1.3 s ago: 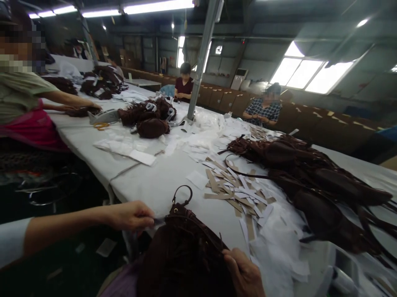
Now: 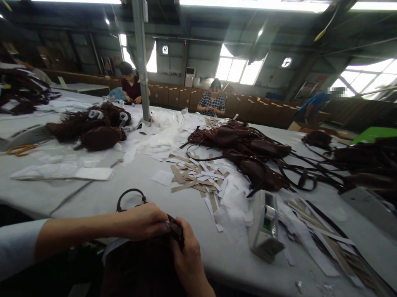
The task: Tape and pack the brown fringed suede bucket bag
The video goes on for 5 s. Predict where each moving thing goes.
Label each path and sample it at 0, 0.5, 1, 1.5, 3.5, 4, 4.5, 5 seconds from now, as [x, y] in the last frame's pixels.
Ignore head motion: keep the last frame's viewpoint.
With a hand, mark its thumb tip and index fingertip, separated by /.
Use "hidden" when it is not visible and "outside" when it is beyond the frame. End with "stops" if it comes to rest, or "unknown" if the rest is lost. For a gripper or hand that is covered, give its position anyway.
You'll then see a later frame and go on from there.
brown fringed suede bucket bag: [141, 260] [141, 269] [140, 274] [140, 274] [143, 274] [144, 271] [144, 272] [142, 279]
translucent white strap sleeve: [140, 238] [136, 253] [130, 256] [140, 258] [40, 264] [54, 233] [69, 251] [147, 254]
left hand: [165, 229]/[161, 235] [145, 252]/[162, 236] [151, 243]/[146, 264] [163, 253]/[156, 253] unknown
right hand: [178, 238]/[177, 220] [177, 244]/[174, 228] [174, 246]/[168, 238] [176, 252]/[177, 229] [191, 232]/[187, 235] [181, 244]/[184, 218] [190, 236]/[182, 231] [186, 244]/[187, 228]

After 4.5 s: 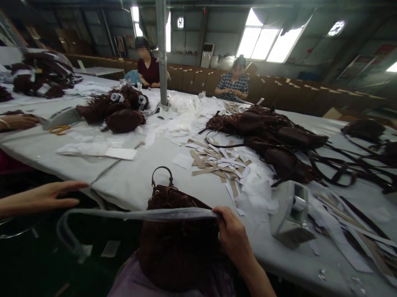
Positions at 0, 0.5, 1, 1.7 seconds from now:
translucent white strap sleeve: [118, 215] [182, 227] [198, 218] [205, 224]
left hand: [85, 197]/[91, 190] [210, 225]/[200, 230] [205, 215]/[188, 220] [206, 222]/[196, 231]
right hand: [220, 217]/[212, 212] [216, 224]/[218, 210] [211, 226]/[212, 212] [208, 229]/[209, 215]

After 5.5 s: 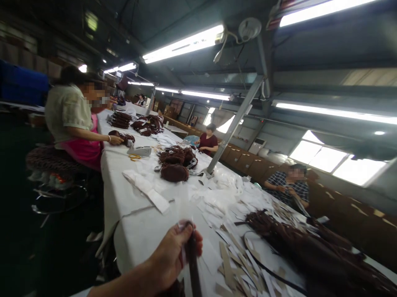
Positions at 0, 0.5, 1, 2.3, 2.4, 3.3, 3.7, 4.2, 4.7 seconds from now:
brown fringed suede bucket bag: [169, 290] outside outside outside outside outside outside outside outside
translucent white strap sleeve: [189, 252] outside outside outside outside outside outside outside outside
left hand: [194, 224]/[192, 227] [218, 293]/[216, 291] outside outside outside outside outside outside outside

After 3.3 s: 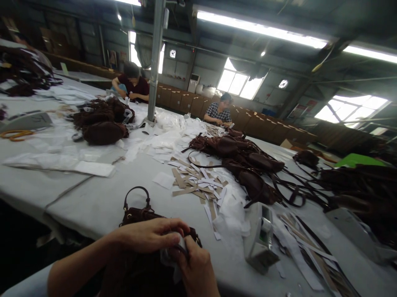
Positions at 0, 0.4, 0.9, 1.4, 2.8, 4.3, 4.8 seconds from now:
brown fringed suede bucket bag: [143, 260] [147, 263] [147, 264] [146, 261] [143, 251] [159, 250] [156, 254]
translucent white strap sleeve: [175, 251] [173, 248] [175, 250] [166, 245] [174, 232] [191, 219] [188, 219]
left hand: [182, 231]/[191, 232] [185, 240]/[185, 242] [179, 236]/[186, 235] [168, 218]/[174, 216] [171, 200]/[174, 208] [191, 188]/[193, 197] [193, 180]/[190, 191]
right hand: [173, 244]/[175, 242] [169, 246]/[171, 246] [162, 258]/[173, 250] [171, 248]/[172, 232] [178, 233]/[177, 239] [192, 224]/[189, 225] [184, 223]/[188, 221]

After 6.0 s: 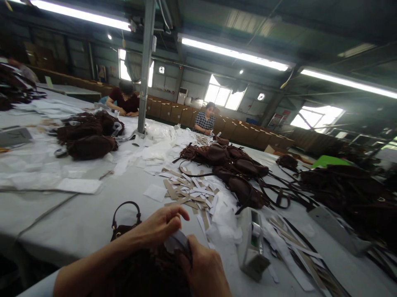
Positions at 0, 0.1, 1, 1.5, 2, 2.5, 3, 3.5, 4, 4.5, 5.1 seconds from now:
brown fringed suede bucket bag: [146, 271] [144, 276] [153, 269] [156, 262] [149, 258] [153, 261] [155, 258] [155, 249] [161, 248] [159, 252] [155, 254]
translucent white strap sleeve: [177, 243] [180, 244] [193, 217] [195, 207] [187, 210] [200, 209] [188, 208] [183, 220] [187, 214] [181, 214] [171, 208]
left hand: [189, 228]/[190, 222] [193, 255]/[194, 236] [196, 182]/[199, 187] [194, 178]/[192, 183] [198, 181]/[193, 187] [214, 204]/[209, 199] [205, 213]/[206, 203] [200, 210]/[197, 210] [191, 187]/[189, 193] [191, 196]/[188, 204] [179, 189]/[176, 197]
right hand: [180, 246]/[180, 248] [182, 251]/[183, 249] [190, 225]/[193, 224] [195, 209]/[195, 209] [184, 224]/[186, 218] [188, 219]/[191, 216] [188, 215]/[192, 214] [186, 220]/[187, 221] [188, 212]/[186, 214] [195, 216]/[190, 219] [196, 221]/[188, 233]

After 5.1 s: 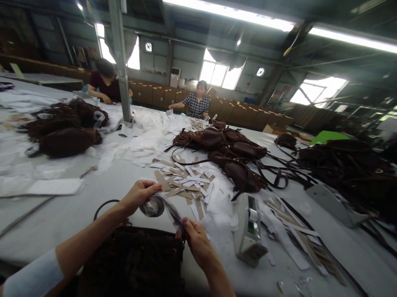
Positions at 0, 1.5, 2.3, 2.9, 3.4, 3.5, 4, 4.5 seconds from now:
brown fringed suede bucket bag: [135, 262] [127, 270] [120, 262] [128, 270] [126, 271] [127, 271] [128, 261] [121, 247]
translucent white strap sleeve: [155, 205] [157, 218] [142, 215] [159, 216] [157, 235] [158, 236] [158, 234] [151, 227]
left hand: [163, 184]/[161, 192] [165, 200]/[165, 203] [147, 186]/[143, 187] [161, 188]/[156, 186] [155, 234]/[154, 237] [155, 234]/[155, 237] [153, 233]/[156, 236] [146, 221]/[146, 231]
right hand: [184, 217]/[177, 230] [156, 218]/[167, 195] [159, 218]/[160, 206] [160, 212]/[168, 216] [162, 232]/[165, 237] [165, 231]/[166, 237] [165, 228]/[167, 233] [157, 227]/[160, 226]

